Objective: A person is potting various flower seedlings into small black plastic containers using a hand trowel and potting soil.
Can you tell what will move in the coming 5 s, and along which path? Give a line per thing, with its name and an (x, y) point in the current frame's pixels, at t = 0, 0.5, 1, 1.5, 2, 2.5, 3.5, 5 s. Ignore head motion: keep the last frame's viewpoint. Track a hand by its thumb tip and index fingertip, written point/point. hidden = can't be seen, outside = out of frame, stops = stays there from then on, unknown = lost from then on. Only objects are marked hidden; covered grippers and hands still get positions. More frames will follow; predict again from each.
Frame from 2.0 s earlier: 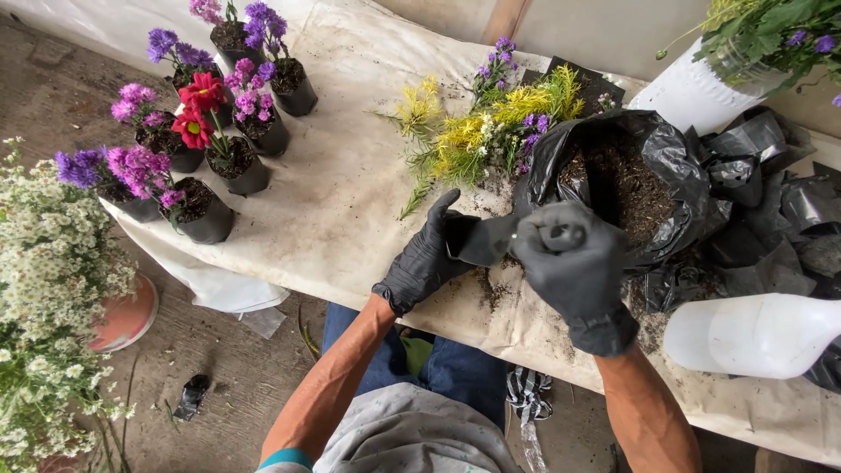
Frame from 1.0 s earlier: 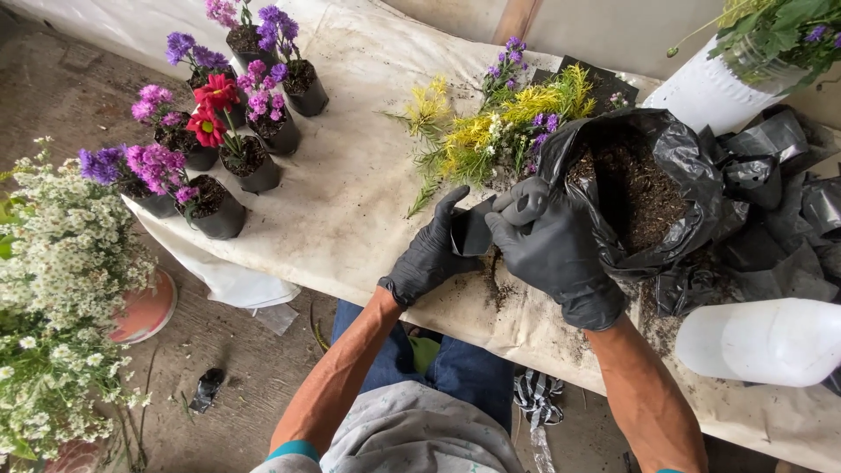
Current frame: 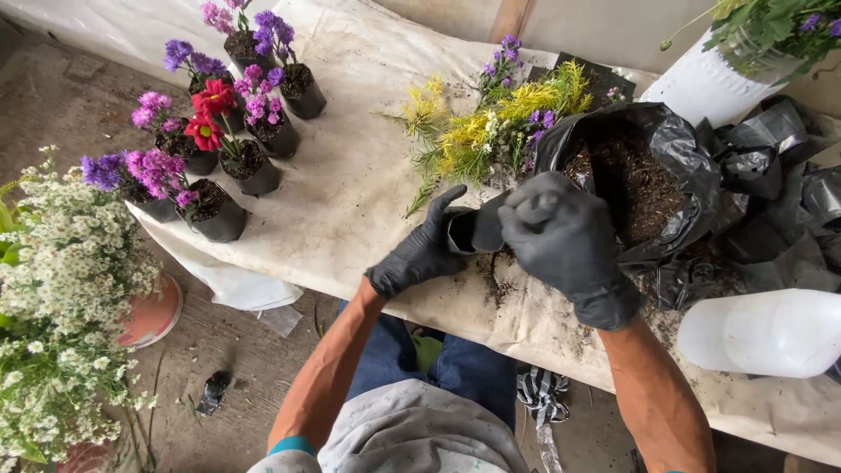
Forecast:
black hand trowel: (503, 221) (508, 224) (506, 229) (525, 239) (508, 260) (515, 252) (502, 247) (515, 238)
small black plastic container: (463, 235) (471, 238) (469, 237) (466, 241) (479, 243) (470, 243) (470, 247) (471, 252)
left hand: (469, 265)/(465, 186) (490, 274)/(471, 190) (481, 266)/(462, 189) (475, 263)/(482, 191) (486, 266)/(475, 190) (477, 264)/(470, 197) (476, 274)/(468, 193) (486, 281)/(466, 202)
right hand: (512, 203)/(512, 207) (513, 201)/(524, 206) (509, 211)/(526, 221) (533, 219)/(543, 228) (508, 244)/(525, 265) (513, 241)/(529, 261) (510, 228)/(522, 250) (516, 220)/(534, 229)

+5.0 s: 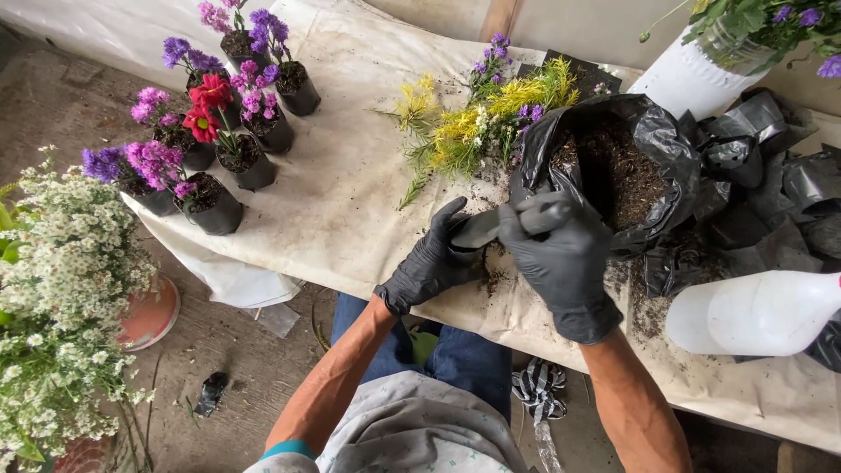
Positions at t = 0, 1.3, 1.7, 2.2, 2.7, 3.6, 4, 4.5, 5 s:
black hand trowel: (502, 222) (497, 239) (704, 185) (665, 198) (633, 213) (660, 228) (561, 239) (518, 226) (505, 219)
small black plastic container: (463, 240) (463, 243) (463, 238) (457, 225) (455, 222) (449, 219) (447, 221) stops
left hand: (477, 268)/(457, 192) (483, 266)/(461, 233) (467, 263)/(459, 213) (470, 249)/(452, 185) (464, 253)/(448, 183) (462, 242)/(438, 182) (463, 246)/(439, 178) (464, 246)/(438, 179) (453, 232)/(437, 180)
right hand: (503, 204)/(520, 212) (504, 215)/(515, 224) (720, 171)/(716, 223) (663, 194)/(673, 190) (633, 217)/(639, 217) (683, 230)/(682, 254) (580, 234)/(583, 231) (534, 216)/(537, 217) (516, 199)/(527, 216)

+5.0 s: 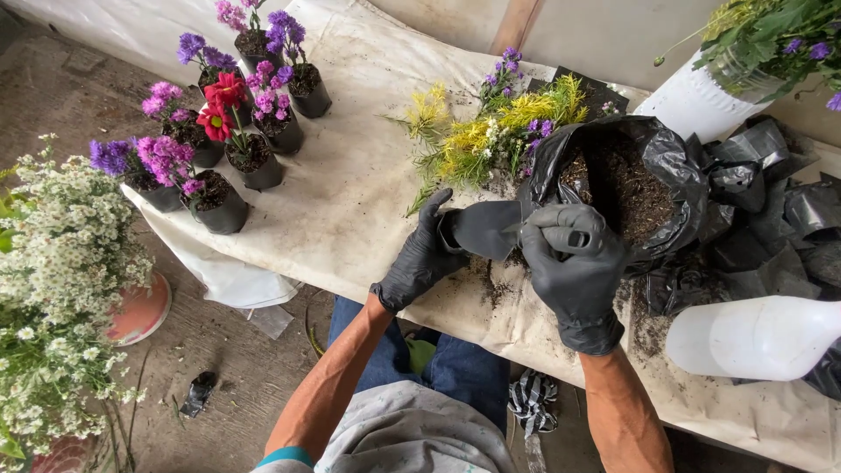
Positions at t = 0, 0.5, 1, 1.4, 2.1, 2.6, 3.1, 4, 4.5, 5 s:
black hand trowel: (518, 233) (506, 226) (515, 226) (506, 227) (513, 233) (528, 235) (545, 239) (527, 240) (539, 239) (535, 232)
left hand: (463, 243)/(448, 190) (469, 260)/(452, 190) (467, 266)/(453, 192) (469, 258)/(462, 189) (470, 258)/(464, 194) (476, 265)/(457, 193) (469, 253)/(456, 184) (477, 270)/(457, 199) (482, 274)/(458, 206) (486, 257)/(458, 193)
right hand: (530, 213)/(540, 231) (520, 212)/(522, 218) (530, 207)/(540, 224) (517, 216)/(529, 234) (534, 224)/(539, 243) (542, 224)/(547, 240) (557, 227)/(571, 242) (537, 225)/(546, 232) (554, 225)/(563, 226) (563, 223)/(573, 234)

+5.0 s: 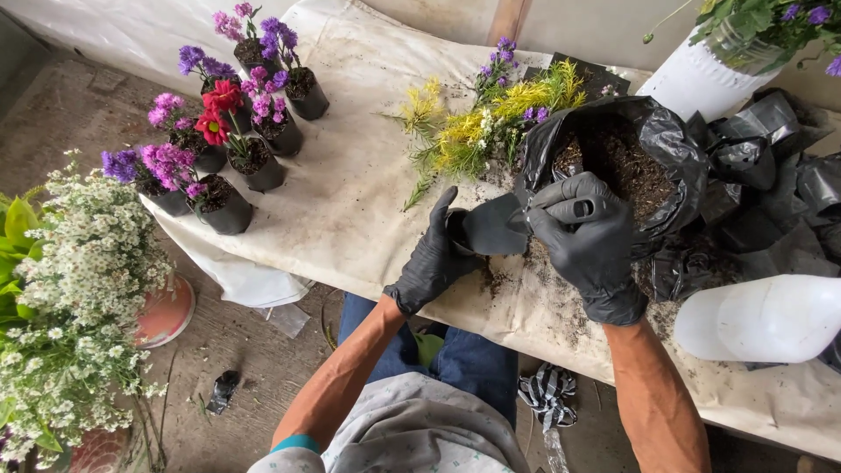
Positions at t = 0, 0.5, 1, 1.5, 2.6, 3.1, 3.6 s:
black hand trowel: (526, 219) (521, 226) (536, 227) (549, 215) (519, 200) (543, 206) (552, 219)
left hand: (482, 248)/(453, 185) (479, 260)/(453, 185) (483, 253)/(450, 183) (478, 251)/(471, 230) (482, 262)/(458, 198) stops
right hand: (553, 209)/(563, 219) (537, 210)/(540, 216) (551, 211)/(552, 217) (557, 200)/(572, 206) (524, 185)/(528, 180) (559, 187)/(575, 179) (567, 202)/(590, 201)

